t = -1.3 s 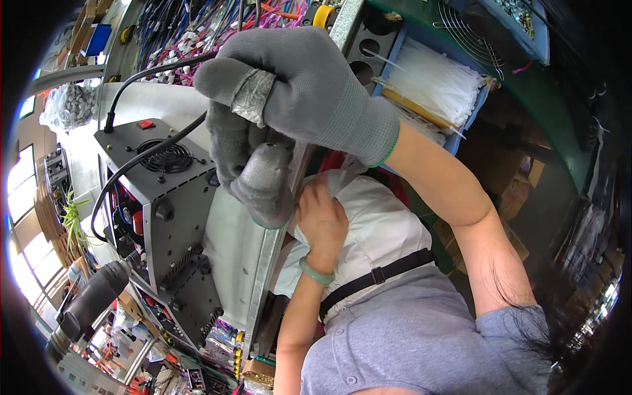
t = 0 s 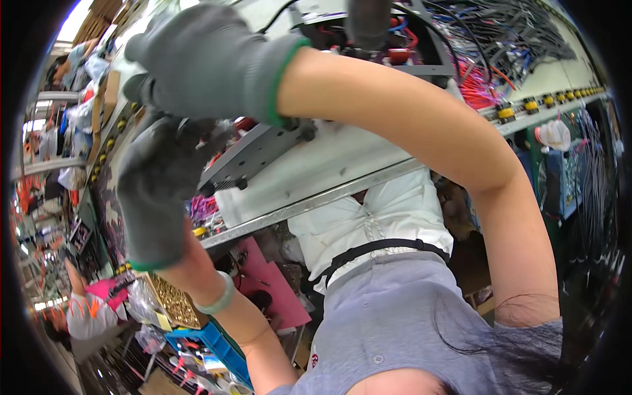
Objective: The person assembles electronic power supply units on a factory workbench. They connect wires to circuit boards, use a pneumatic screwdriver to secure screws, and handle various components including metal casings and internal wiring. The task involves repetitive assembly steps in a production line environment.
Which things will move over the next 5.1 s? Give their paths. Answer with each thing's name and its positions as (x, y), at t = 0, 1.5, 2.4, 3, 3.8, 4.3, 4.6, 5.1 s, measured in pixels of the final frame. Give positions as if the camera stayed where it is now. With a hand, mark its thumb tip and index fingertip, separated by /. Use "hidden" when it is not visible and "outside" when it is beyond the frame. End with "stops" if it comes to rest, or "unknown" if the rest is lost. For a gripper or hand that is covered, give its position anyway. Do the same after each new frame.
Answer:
pneumatic screwdriver with orange coiled hose: (368, 20) (368, 20) (368, 20) (368, 20) (368, 20) outside outside (297, 35)
open black power supply unit: (247, 148) (247, 148) (247, 148) (247, 148) (247, 148) (236, 113) (224, 110) (185, 101)
left hand: (152, 189)/(142, 163) (179, 211)/(164, 211) (145, 208)/(146, 201) (143, 194)/(155, 186) (186, 218)/(192, 208) (197, 143)/(197, 119) (185, 140)/(183, 115) (174, 131)/(158, 132)
right hand: (170, 76)/(176, 57) (150, 211)/(153, 197) (176, 247)/(173, 244) (196, 257)/(189, 253) (312, 198)/(299, 185) (316, 30)/outside outside (285, 19)/(295, 24)

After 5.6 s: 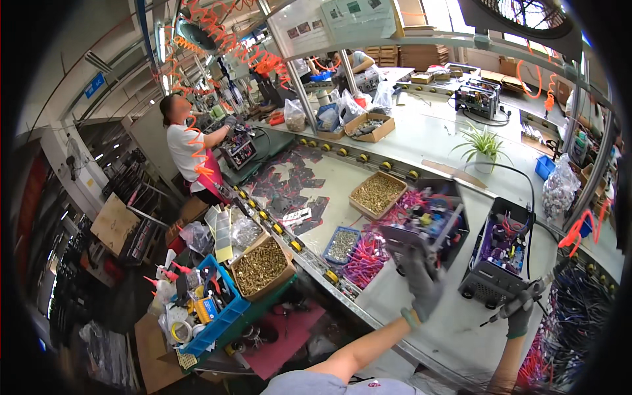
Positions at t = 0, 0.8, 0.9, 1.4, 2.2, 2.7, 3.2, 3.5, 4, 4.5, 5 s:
pneumatic screwdriver with orange coiled hose: (523, 297) (483, 328) (478, 337) (440, 356) (450, 371) (430, 363) (430, 362) (430, 356) (426, 341) (423, 339) (425, 352)
open black power supply unit: (427, 225) (466, 248) (463, 250) (463, 250) (463, 250) (463, 250) (463, 250) (463, 250) (461, 249) (462, 251) (458, 247)
left hand: (439, 271)/(422, 249) (441, 289)/(440, 260) (409, 276)/(416, 261) (340, 250)/(336, 245) (421, 318)/(420, 315) (417, 296)/(418, 304) (426, 295)/(423, 304) (427, 290)/(425, 303) (434, 247)/(437, 258) (435, 251)/(441, 259) (428, 257)/(435, 248)
right hand: (520, 295)/(522, 284) (472, 318)/(485, 308) (459, 331)/(473, 315) (442, 379)/(450, 345) (442, 372)/(448, 361) (422, 369)/(426, 359) (427, 363)/(427, 350) (422, 354)/(425, 337) (422, 336)/(424, 323) (421, 333)/(421, 324) (425, 343)/(422, 339)

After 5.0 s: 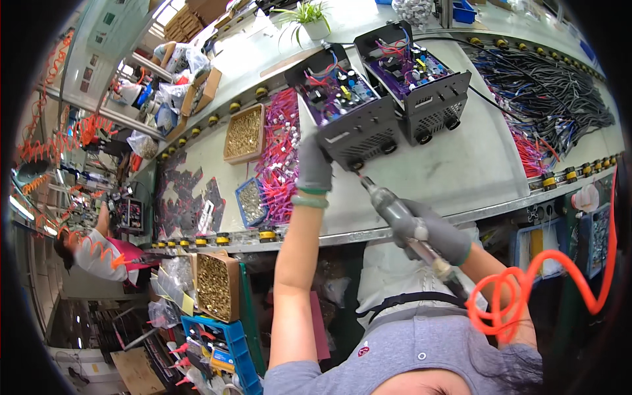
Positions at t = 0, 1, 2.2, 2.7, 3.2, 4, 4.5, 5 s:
pneumatic screwdriver with orange coiled hose: (407, 225) (436, 240) (425, 205) (419, 204) (443, 203) (503, 203) (491, 210) (474, 225)
open black power supply unit: (343, 109) (326, 119) (322, 108) (324, 108) (329, 113) stops
left hand: (326, 142)/(325, 129) (360, 186)/(367, 178) (366, 115)/(348, 105) (370, 115)/(352, 112) (328, 140)/(314, 120) (246, 204)/(250, 206) (240, 203)/(239, 208) (407, 166)/(418, 168)
right hand: (395, 220)/(391, 218) (422, 248)/(416, 232) (413, 194)/(403, 191) (410, 191)/(400, 188) (446, 198)/(427, 187) (505, 184)/(491, 186) (488, 199)/(480, 201) (473, 224)/(451, 206)

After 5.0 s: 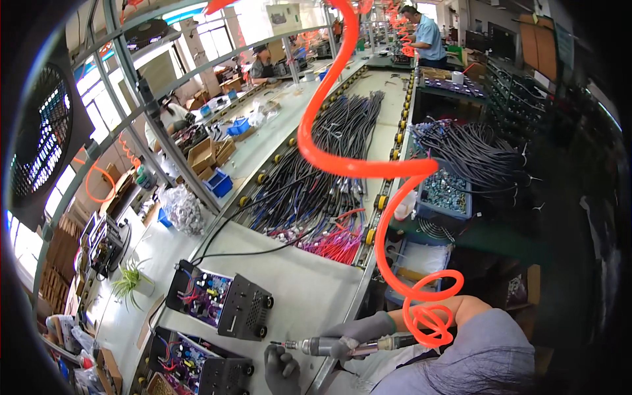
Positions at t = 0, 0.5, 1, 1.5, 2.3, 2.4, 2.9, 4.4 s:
pneumatic screwdriver with orange coiled hose: (341, 347) (339, 348) (338, 340) (312, 342) (299, 356) (313, 354) (328, 351) (424, 277)
left hand: (268, 360)/(275, 353) (255, 349)/(267, 346) (262, 350)/(271, 353) (236, 352)/(246, 342) (220, 332)/(229, 328) (227, 339)/(236, 335) (256, 351)/(266, 343) (301, 330)/(307, 329)
right hand: (332, 356)/(319, 351) (328, 358)/(323, 357) (338, 342)/(322, 356) (302, 352)/(295, 346) (287, 365)/(287, 358) (303, 365)/(299, 358) (318, 361)/(312, 356) (421, 259)/(409, 270)

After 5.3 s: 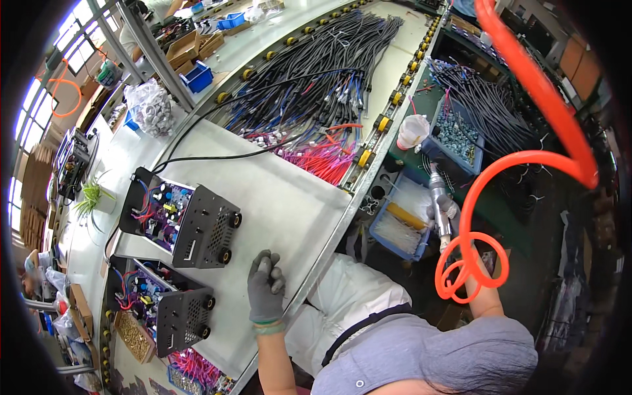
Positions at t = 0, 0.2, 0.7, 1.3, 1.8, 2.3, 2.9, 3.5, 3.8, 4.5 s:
pneumatic screwdriver with orange coiled hose: (441, 209) (455, 217) (375, 265) (321, 289) (303, 291) (298, 292) (304, 285) (297, 297) stops
left hand: (262, 260)/(266, 252) (259, 261)/(265, 253) (254, 269)/(264, 262) (234, 281)/(248, 284) (223, 281)/(236, 286) (218, 288)/(230, 295) (221, 286)/(233, 297) (206, 284)/(226, 287) stops
right hand: (441, 197)/(429, 200) (454, 199)/(443, 200) (383, 278)/(355, 262) (323, 314)/(304, 279) (307, 310)/(288, 294) (299, 313)/(280, 294) (304, 310)/(287, 288) (297, 319)/(278, 299) (296, 314)/(279, 298) (303, 316)/(283, 301)

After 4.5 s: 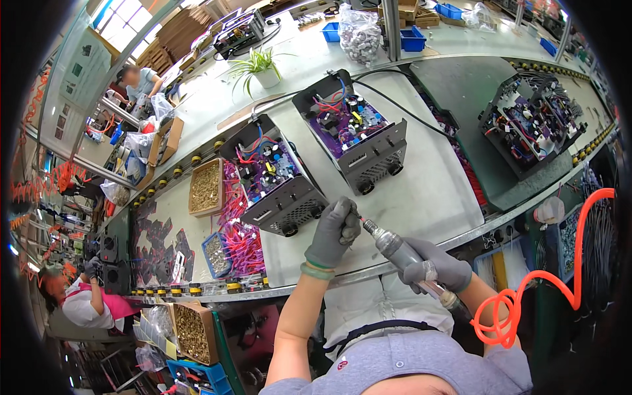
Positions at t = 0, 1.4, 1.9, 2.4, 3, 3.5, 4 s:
pneumatic screwdriver with orange coiled hose: (413, 264) (404, 236) (398, 239) (401, 248) (431, 268) (425, 268) (421, 271)
left hand: (342, 198)/(354, 210) (337, 177)/(349, 174) (340, 177)/(350, 180) (341, 202)/(347, 188) (359, 215)/(370, 210) (357, 213)/(368, 214) (355, 214)/(362, 222)
right hand: (405, 277)/(390, 256) (389, 240)/(385, 226) (385, 236)/(380, 228) (394, 256)/(386, 243) (426, 277)/(413, 261) (419, 279)/(406, 263) (415, 282)/(399, 263)

